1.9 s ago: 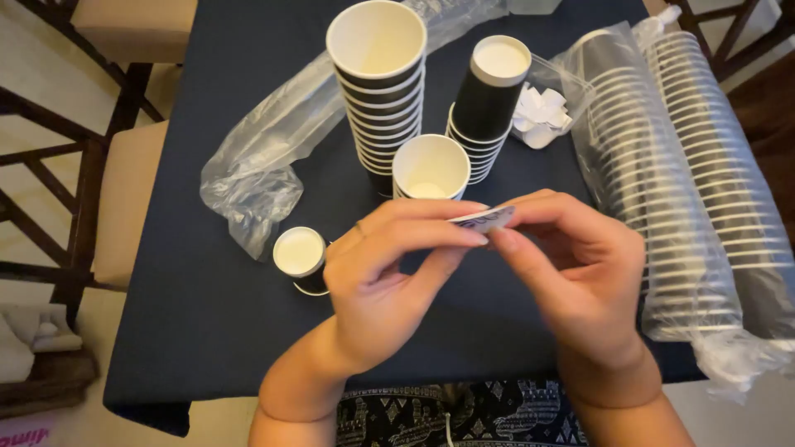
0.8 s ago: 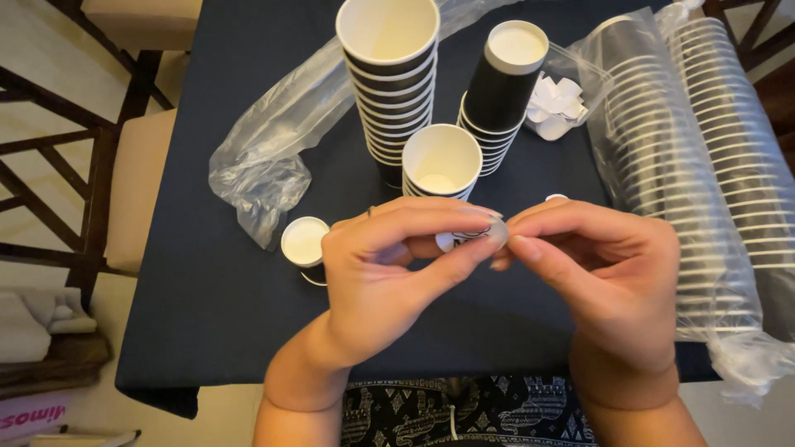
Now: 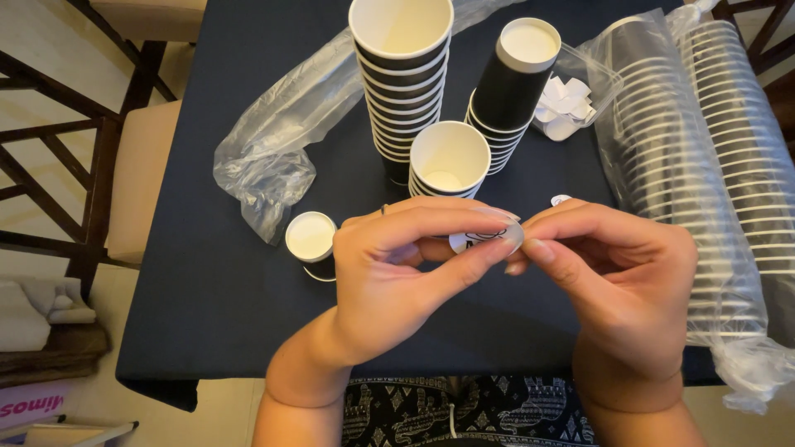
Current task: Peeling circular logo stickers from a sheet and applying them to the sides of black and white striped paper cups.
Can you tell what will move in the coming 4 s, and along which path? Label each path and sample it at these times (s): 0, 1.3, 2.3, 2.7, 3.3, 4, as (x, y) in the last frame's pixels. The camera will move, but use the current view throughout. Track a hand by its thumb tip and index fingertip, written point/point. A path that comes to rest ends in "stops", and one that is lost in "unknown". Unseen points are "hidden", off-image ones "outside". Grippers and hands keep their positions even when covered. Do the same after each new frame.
round MC Coffee logo sticker: (487, 238) (491, 240) (510, 234) (514, 231) (522, 231) hidden
left hand: (504, 252)/(498, 227) (508, 254)/(503, 228) (506, 243)/(506, 228) (506, 238)/(511, 222) (514, 241)/(516, 224) (539, 270)/(532, 224)
right hand: (527, 236)/(521, 246) (528, 238)/(524, 248) (523, 238)/(520, 243) (521, 236)/(521, 239) (520, 238)/(527, 226) (512, 231)/(537, 207)

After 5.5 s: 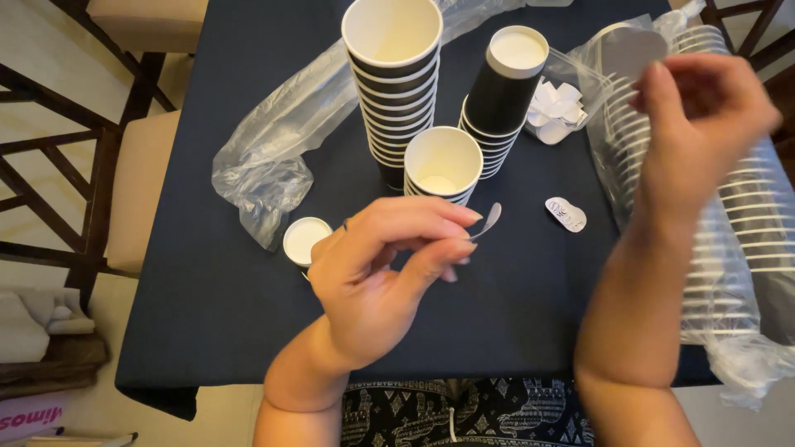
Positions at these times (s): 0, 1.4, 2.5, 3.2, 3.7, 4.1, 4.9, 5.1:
black paper cup: (308, 243) (314, 247) (587, 246) (511, 257) (515, 266) (452, 217) (446, 166) (459, 171)
round MC Coffee logo sticker: (487, 221) (701, 187) (767, 378) hidden hidden hidden (662, 280) (590, 258)
left hand: (457, 243)/(456, 237) (346, 258)/(253, 216) (575, 329)/(508, 182) (537, 354)/(513, 153) (498, 357)/(514, 140) (499, 277)/(502, 139) (512, 236)/(458, 136) (516, 242)/(477, 153)
right hand: (652, 60)/(661, 63) (699, 201)/(678, 196) (752, 336)/(754, 348) (723, 326)/(713, 347) (745, 256)/(749, 254) (747, 316)/(742, 310) (684, 285)/(693, 260) (613, 257)/(627, 208)

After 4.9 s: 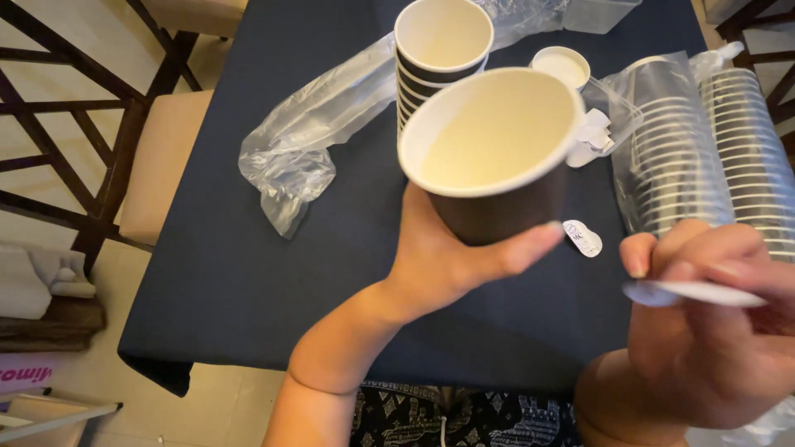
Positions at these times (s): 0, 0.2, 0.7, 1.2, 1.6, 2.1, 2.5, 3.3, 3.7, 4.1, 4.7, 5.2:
black paper cup: (493, 156) (506, 162) (548, 201) (552, 204) (551, 200) (547, 192) (533, 181) (511, 132) (506, 132) (502, 163) (368, 158) (361, 174)
short stack of upright paper cups: (451, 183) (451, 183) (451, 183) (451, 183) (451, 183) (451, 183) (451, 183) (451, 183) (451, 183) (492, 199) (373, 208) (374, 209)
round MC Coffee logo sticker: (693, 294) (619, 267) (565, 255) (563, 241) (559, 233) (551, 201) (539, 186) (531, 165) hidden hidden hidden hidden
round MC Coffee logo sticker: hidden hidden hidden hidden hidden hidden hidden hidden hidden (584, 240) (585, 232) (545, 192)
left hand: (550, 233)/(504, 132) (554, 239)/(520, 150) (529, 209)/(483, 105) (565, 236)/(485, 99) (569, 222)/(485, 96) (532, 169)/(493, 105) (506, 153)/(473, 104) (538, 172)/(452, 76) (533, 175)/(460, 85) (506, 212)/(484, 136) (383, 214)/(354, 123) (522, 234)/(512, 169)
right hand: (715, 302)/(728, 277) (643, 267)/(662, 221) (580, 252)/(677, 191) (568, 236)/(695, 185) (572, 231)/(686, 175) (572, 180)/(704, 171) (568, 163)/(642, 164) (645, 108)/(669, 116) (623, 126)/(647, 114) (594, 208)/(611, 188) (584, 218)/(580, 219) (542, 188)/(562, 188)

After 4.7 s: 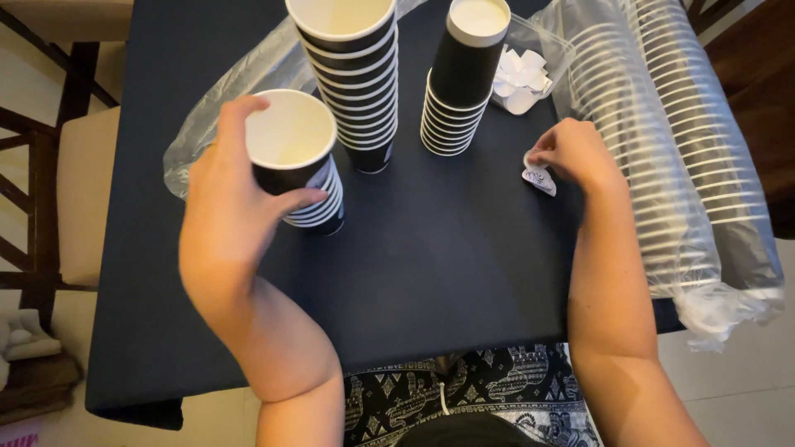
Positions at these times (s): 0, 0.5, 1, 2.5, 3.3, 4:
black paper cup: (291, 147) (274, 166) stops
short stack of upright paper cups: (311, 199) (288, 205) stops
round MC Coffee logo sticker: (538, 175) (482, 145) (485, 160) (463, 166) stops
left hand: (324, 202)/(266, 110) (456, 196)/(431, 130) (463, 173)/(453, 161) (478, 186)/(472, 156) (475, 182)/(469, 157) (474, 180)/(468, 156)
right hand: (535, 161)/(531, 163) (478, 142)/(498, 138) (503, 174)/(489, 155) (499, 175)/(496, 176) (495, 171)/(497, 172) (493, 169)/(495, 173)

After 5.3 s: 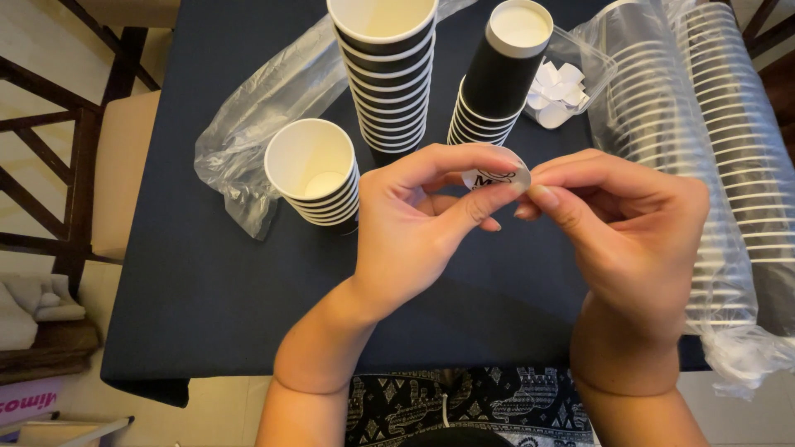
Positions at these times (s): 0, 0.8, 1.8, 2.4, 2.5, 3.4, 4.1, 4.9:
black paper cup: (508, 58) (508, 58) (508, 58) (508, 58) (508, 58) (521, 61) (529, 92) (584, 119)
stack of upside-down paper cups: (481, 127) (481, 127) (481, 127) (481, 127) (481, 127) (498, 138) (492, 149) (492, 100)
round MC Coffee logo sticker: (497, 174) (500, 169) (467, 117) (526, 173) (535, 177) outside outside outside
left hand: (512, 191)/(509, 167) (519, 189)/(508, 165) (435, 148)/(444, 128) (524, 192)/(486, 126) (537, 195)/(504, 142) (545, 158)/(506, 87) (514, 169)/(487, 97) (486, 142)/(514, 170)
right hand: (529, 185)/(532, 188) (534, 182)/(539, 185) (722, 37)/(720, 47) (602, 51)/(579, 75) (621, 93)/(562, 123) (498, 91)/(598, 5) (491, 130)/outside (529, 188)/outside

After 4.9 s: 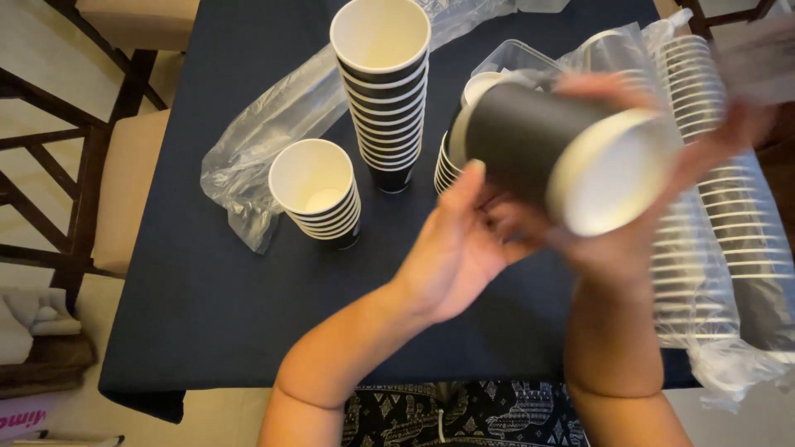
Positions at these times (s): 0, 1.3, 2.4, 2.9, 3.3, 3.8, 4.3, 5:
black paper cup: (559, 155) (475, 179) (503, 222) (505, 225) (516, 231) (516, 239) (523, 244) (263, 124)
round MC Coffee logo sticker: (758, 65) (610, 166) (523, 262) (516, 259) (542, 252) (533, 252) (532, 244) (318, 141)
left hand: (475, 171)/(503, 196) (438, 170)/(458, 124) (480, 177)/(450, 109) (483, 179)/(453, 109) (491, 201)/(465, 114) (517, 227)/(463, 115) (498, 202)/(487, 132) (323, 155)/(143, 57)
right hand: (517, 213)/(756, 111) (568, 236)/(637, 177) (533, 251)/(546, 253) (522, 249)/(541, 253) (500, 256)/(551, 237) (541, 222)/(600, 192) (579, 217)/(614, 201) (543, 208)/(555, 178)

